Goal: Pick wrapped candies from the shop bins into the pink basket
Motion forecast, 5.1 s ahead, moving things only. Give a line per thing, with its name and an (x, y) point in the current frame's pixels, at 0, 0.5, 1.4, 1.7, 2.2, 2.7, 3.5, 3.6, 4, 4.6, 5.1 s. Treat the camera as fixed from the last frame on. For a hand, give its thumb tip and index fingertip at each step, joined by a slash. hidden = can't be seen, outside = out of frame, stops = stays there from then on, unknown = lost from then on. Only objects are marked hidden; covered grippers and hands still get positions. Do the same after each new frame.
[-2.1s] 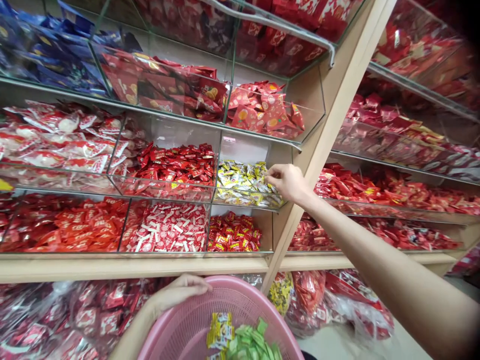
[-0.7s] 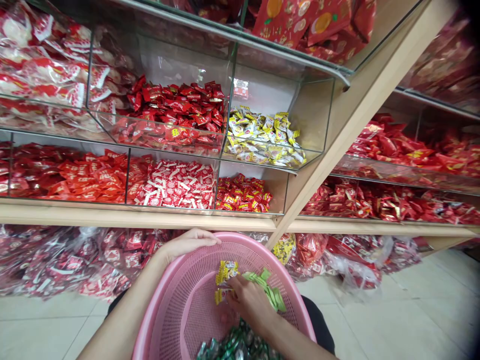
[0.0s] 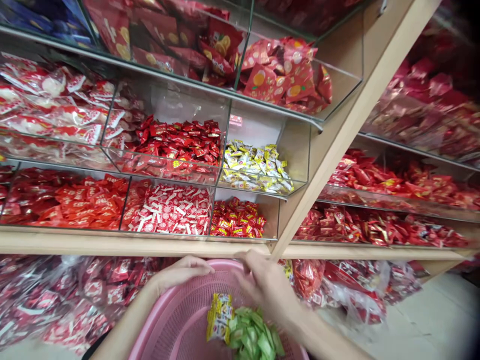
pink plastic basket: (217, 320) (220, 300) (220, 300) (220, 302) (219, 340) (213, 345) (213, 347) (212, 347) (214, 346) (214, 331) (220, 299)
yellow and white wrapped candy: hidden hidden (271, 172) (278, 163) (243, 270) (227, 314) (225, 309) (222, 309) hidden hidden hidden
right hand: (235, 272)/(232, 261) (263, 171)/(263, 174) (272, 174)/(274, 177) (278, 162)/(280, 169) (257, 259)/(259, 264) (229, 312)/(234, 308) (235, 306)/(232, 311) (229, 305)/(229, 311) (217, 300)/(219, 301) (218, 304)/(215, 303) (262, 159)/(266, 171)

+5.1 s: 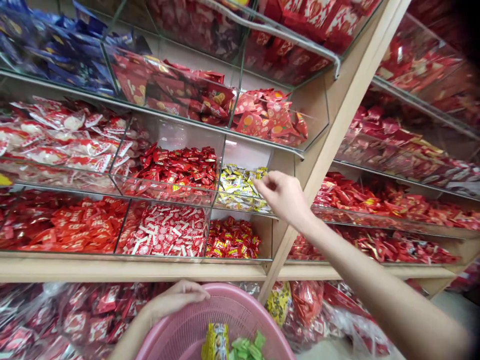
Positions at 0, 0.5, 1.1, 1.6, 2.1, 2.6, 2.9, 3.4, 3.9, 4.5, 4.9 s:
pink plastic basket: (216, 329) (224, 300) (222, 305) (222, 304) (222, 304) (224, 306) (222, 306) (221, 309) (217, 317) (212, 353) (208, 359)
yellow and white wrapped candy: hidden hidden hidden hidden hidden (263, 166) (256, 178) (256, 184) (263, 169) (231, 301) (215, 321)
right hand: (254, 185)/(258, 195) (252, 189)/(247, 171) (253, 183)/(252, 167) (250, 186)/(248, 174) (254, 188)/(248, 172) (256, 170)/(260, 173) (253, 183)/(259, 187) (253, 189)/(255, 189) (258, 172)/(261, 171) (229, 310)/(228, 299) (218, 329)/(217, 316)

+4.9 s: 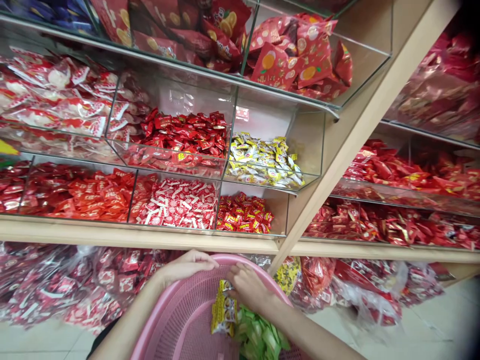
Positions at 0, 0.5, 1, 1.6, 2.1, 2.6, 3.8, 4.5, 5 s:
pink plastic basket: (219, 317) (218, 325) (222, 316) (224, 292) (222, 295) (222, 327) (215, 307) (223, 290) (224, 299)
yellow and white wrapped candy: hidden hidden hidden hidden (261, 156) (252, 253) hidden hidden hidden
right hand: (228, 292)/(227, 281) (231, 309)/(230, 297) (259, 230)/(260, 234) (259, 150)/(269, 156) (253, 157)/(266, 162) (258, 252)/(259, 247) (243, 268)/(245, 264) (281, 171)/(276, 168) (275, 166)/(280, 166)

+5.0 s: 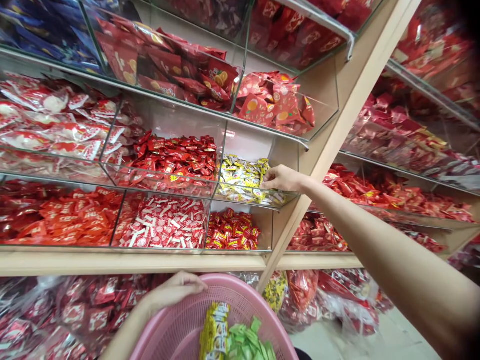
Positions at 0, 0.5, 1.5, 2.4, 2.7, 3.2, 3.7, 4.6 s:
pink plastic basket: (214, 325) outside (210, 355) (211, 327) (211, 329) (212, 330) (210, 344) outside
yellow and white wrapped candy: (263, 181) (280, 204) (219, 312) hidden hidden hidden hidden hidden
yellow and white wrapped candy: hidden hidden hidden hidden hidden (278, 167) (253, 278) (232, 332)
right hand: (261, 187)/(265, 186) (275, 213)/(277, 206) (225, 315)/(226, 307) (278, 189)/(272, 178) (276, 185)/(273, 177) (281, 176)/(279, 167) (259, 275)/(253, 265) (235, 326)/(226, 322)

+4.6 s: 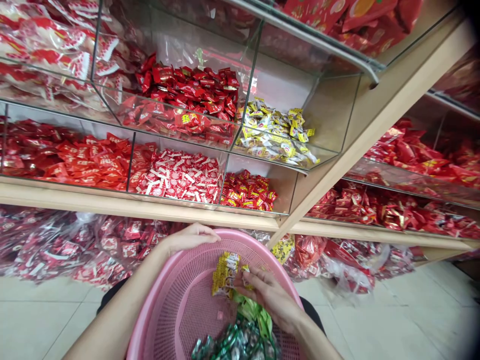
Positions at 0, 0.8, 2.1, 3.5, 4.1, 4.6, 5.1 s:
pink plastic basket: (219, 305) (220, 306) (222, 273) (223, 263) (223, 265) (223, 267) (220, 292)
yellow and white wrapped candy: hidden hidden hidden hidden hidden (298, 130) (330, 135)
right hand: (245, 271)/(236, 267) (215, 311)/(214, 309) (295, 130)/(298, 131) unknown

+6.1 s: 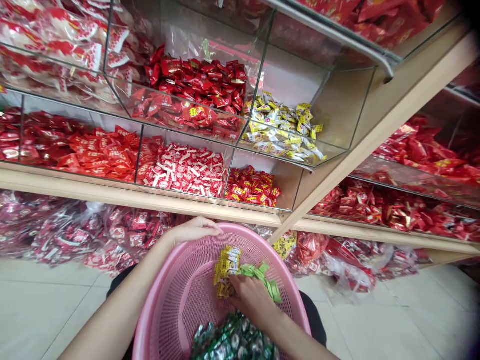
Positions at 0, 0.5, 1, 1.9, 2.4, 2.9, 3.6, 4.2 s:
pink plastic basket: (221, 301) (223, 302) (223, 302) (224, 273) (225, 260) (225, 258) (225, 258) (224, 270)
yellow and white wrapped candy: (223, 289) (219, 309) (220, 306) hidden hidden hidden hidden hidden
yellow and white wrapped candy: hidden hidden hidden hidden hidden hidden (297, 124) (321, 111)
right hand: (230, 300)/(233, 289) (216, 326)/(221, 308) (224, 315)/(224, 305) (329, 137)/(324, 142) (292, 132)/(300, 124) (293, 135)/(301, 128) (294, 145)/(298, 146) (313, 117)/(326, 123)

